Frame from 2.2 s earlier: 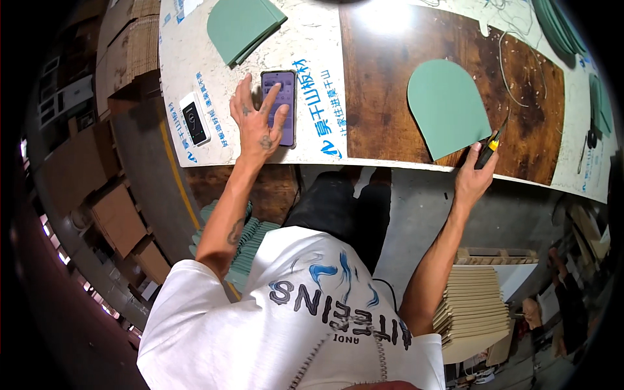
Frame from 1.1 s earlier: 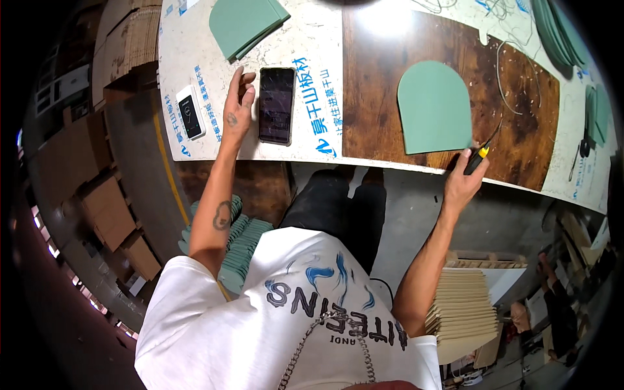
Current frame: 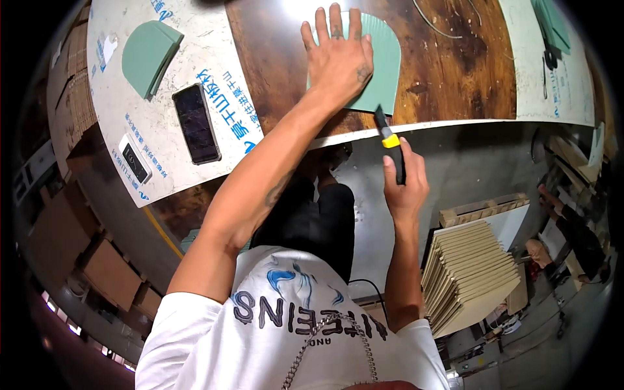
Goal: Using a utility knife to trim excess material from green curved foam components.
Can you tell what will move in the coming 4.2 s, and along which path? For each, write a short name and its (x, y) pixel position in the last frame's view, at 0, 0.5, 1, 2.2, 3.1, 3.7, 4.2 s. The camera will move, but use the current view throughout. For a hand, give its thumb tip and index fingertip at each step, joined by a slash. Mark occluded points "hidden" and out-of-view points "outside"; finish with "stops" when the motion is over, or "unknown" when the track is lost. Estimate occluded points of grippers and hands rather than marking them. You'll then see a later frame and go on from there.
yellow and black utility knife: (391, 142) (398, 136) (410, 72) (416, 97) (426, 71) (414, 32) outside
green arch-shaped piece: (359, 63) (360, 65) (362, 66) (357, 58) (345, 57) (352, 53) (360, 50)
thin curled trimming strip: hidden hidden (418, 54) (424, 80) (426, 41) (397, 4) outside
left hand: (367, 38)/(351, 10) (365, 32)/(351, 4) (360, 32)/(344, 3) (386, 36)/(385, 18) (335, 7)/(306, 2) (327, 15)/(316, 9) (333, 16)/(324, 16)
right hand: (388, 157)/(404, 138) (394, 152)/(409, 137) (407, 91)/(419, 74) (420, 109)/(429, 90) (433, 85)/(434, 59) (425, 42)/(420, 19) (374, 3)/outside

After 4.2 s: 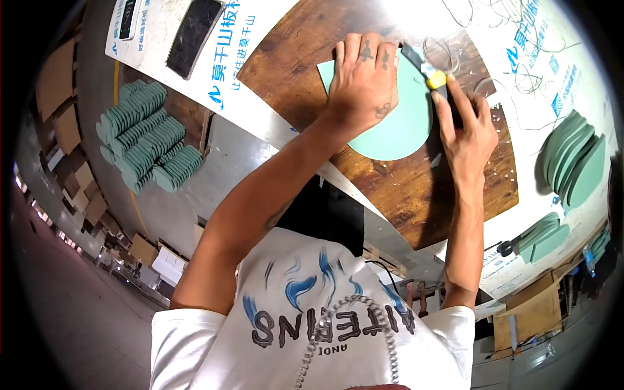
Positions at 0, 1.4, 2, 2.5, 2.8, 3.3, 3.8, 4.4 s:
yellow and black utility knife: (436, 80) (382, 245) outside outside outside outside outside outside
green arch-shaped piece: (380, 102) (356, 191) (299, 368) (336, 365) (336, 321) (349, 322) (308, 370) (340, 335)
thin curled trimming strip: (440, 55) (431, 223) stops
left hand: (395, 63)/(390, 55) (354, 174)/(353, 157) outside unknown
right hand: (437, 94)/(450, 74) (363, 235)/(359, 233) outside/(349, 385) outside outside outside outside outside

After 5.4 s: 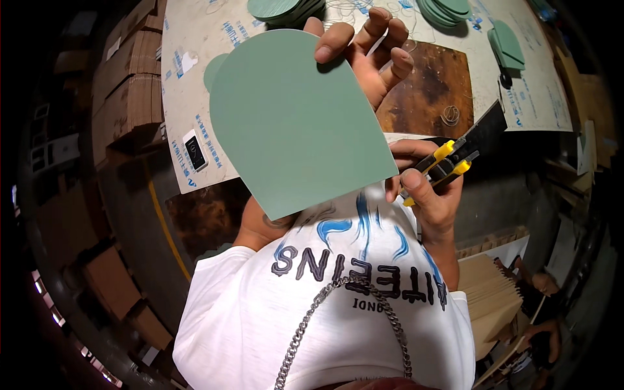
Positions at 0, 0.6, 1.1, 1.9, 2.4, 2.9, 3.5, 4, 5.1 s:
yellow and black utility knife: (449, 161) (486, 114) (503, 95) (524, 88) (460, 109) (474, 112) (441, 145) (460, 136) (465, 128)
green arch-shaped piece: (297, 122) (387, 145) (448, 65) outside stops
green arch-shaped piece: (273, 6) (273, 6) (273, 6) (273, 6) (273, 6) (273, 6) outside outside (317, 115)
thin curled trimming strip: (450, 115) (450, 115) (450, 115) (450, 115) (450, 115) (393, 33) hidden hidden hidden
left hand: (316, 22)/(320, 58) (314, 47)/(388, 72) (420, 32)/(425, 40) (400, 31)/(402, 42) (399, 87)/(387, 71) (405, 61)/(413, 49) (248, 23)/(246, 32) (266, 9)/(267, 15) (298, 129)/(297, 123)
right hand: (407, 175)/(391, 148) (463, 117)/(453, 116) (499, 91)/(480, 85) (515, 78)/(509, 84) (457, 108)/(458, 112) (465, 105)/(462, 108) (433, 137)/(431, 139) (455, 135)/(465, 131) (461, 130)/(470, 123)

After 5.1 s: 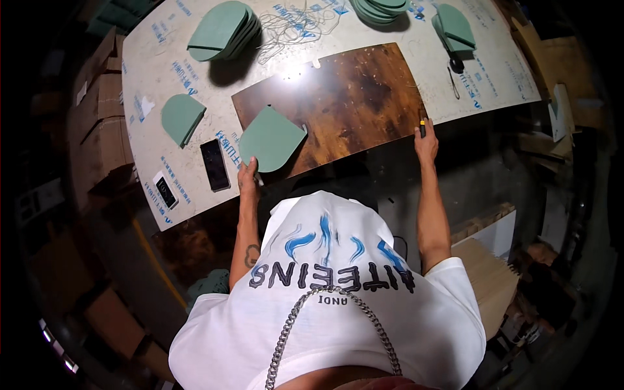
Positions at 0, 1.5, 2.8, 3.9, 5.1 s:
yellow and black utility knife: (422, 125) (365, 187) (364, 176) (356, 207) (333, 211)
green arch-shaped piece: (271, 138) (349, 141) (346, 139) (329, 151) (329, 153)
left hand: (254, 156)/(254, 149) (360, 133)/(358, 116) (357, 131)/(350, 114) (340, 158)/(349, 132) (346, 146)/(351, 123)
right hand: (418, 128)/(427, 118) (361, 190)/(364, 193) (356, 169)/(362, 166) (350, 203)/(351, 203) (325, 209)/(331, 209)

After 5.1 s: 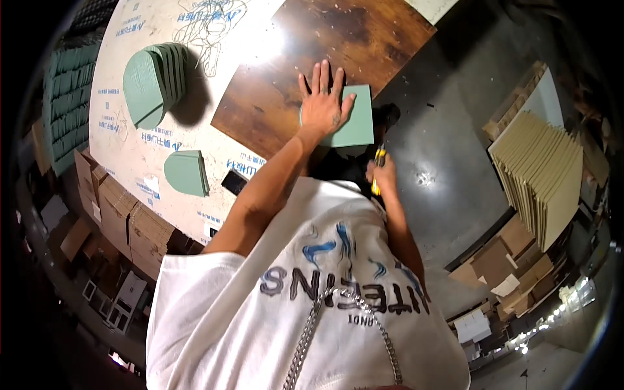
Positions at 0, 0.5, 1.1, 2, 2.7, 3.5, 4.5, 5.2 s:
yellow and black utility knife: (379, 159) (401, 124) (490, 243) (394, 126) (381, 111) (374, 59) (367, 33) (374, 40)
green arch-shaped piece: (338, 116) (347, 116) (350, 173) (339, 53) (337, 58) (337, 60) (332, 61) (323, 56)
left hand: (350, 96)/(338, 69) (343, 93)/(327, 78) (272, 181)/(258, 142) (313, 67)/(304, 57) (327, 33)/(319, 23) (330, 32)/(321, 16) (326, 37)/(312, 29) (306, 47)/(292, 41)
right hand: (370, 162)/(376, 157) (383, 121)/(391, 113) (433, 232)/(472, 186) (394, 124)/(388, 120) (383, 126)/(390, 112) (378, 76)/(382, 58) (377, 44)/(373, 26) (385, 49)/(376, 32)

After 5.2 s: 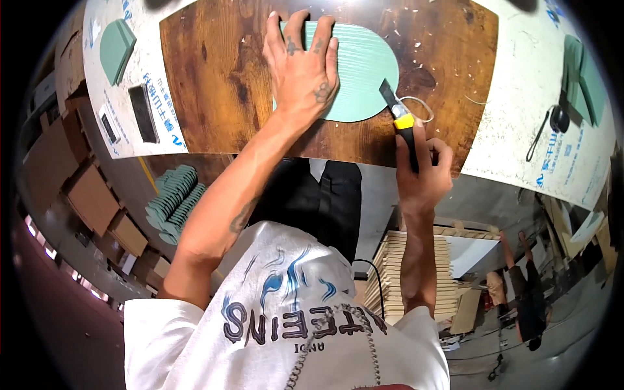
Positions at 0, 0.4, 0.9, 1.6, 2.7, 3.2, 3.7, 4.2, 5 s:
yellow and black utility knife: (404, 122) (412, 100) (404, 107) (382, 19) (404, 37) outside (396, 193) (402, 170) (384, 151)
green arch-shaped piece: (336, 73) (335, 66) (332, 59) (328, 49) (335, 60) (338, 62) (343, 141) (357, 57) (358, 63)
left hand: (336, 43)/(334, 21) (351, 38)/(352, 11) (333, 24)/(307, 13) (320, 24)/(301, 8) (327, 24)/(318, 7) (341, 37)/(352, 3) (356, 167)/(373, 122) (332, 5)/outside (369, 25)/outside
right hand: (399, 139)/(417, 122) (412, 119)/(423, 96) (403, 125)/(418, 105) (397, 36)/(394, 10) (416, 54)/(410, 24) (418, 6)/(441, 1) (383, 178)/(378, 181) (380, 179)/(385, 159) (375, 166)/(395, 160)

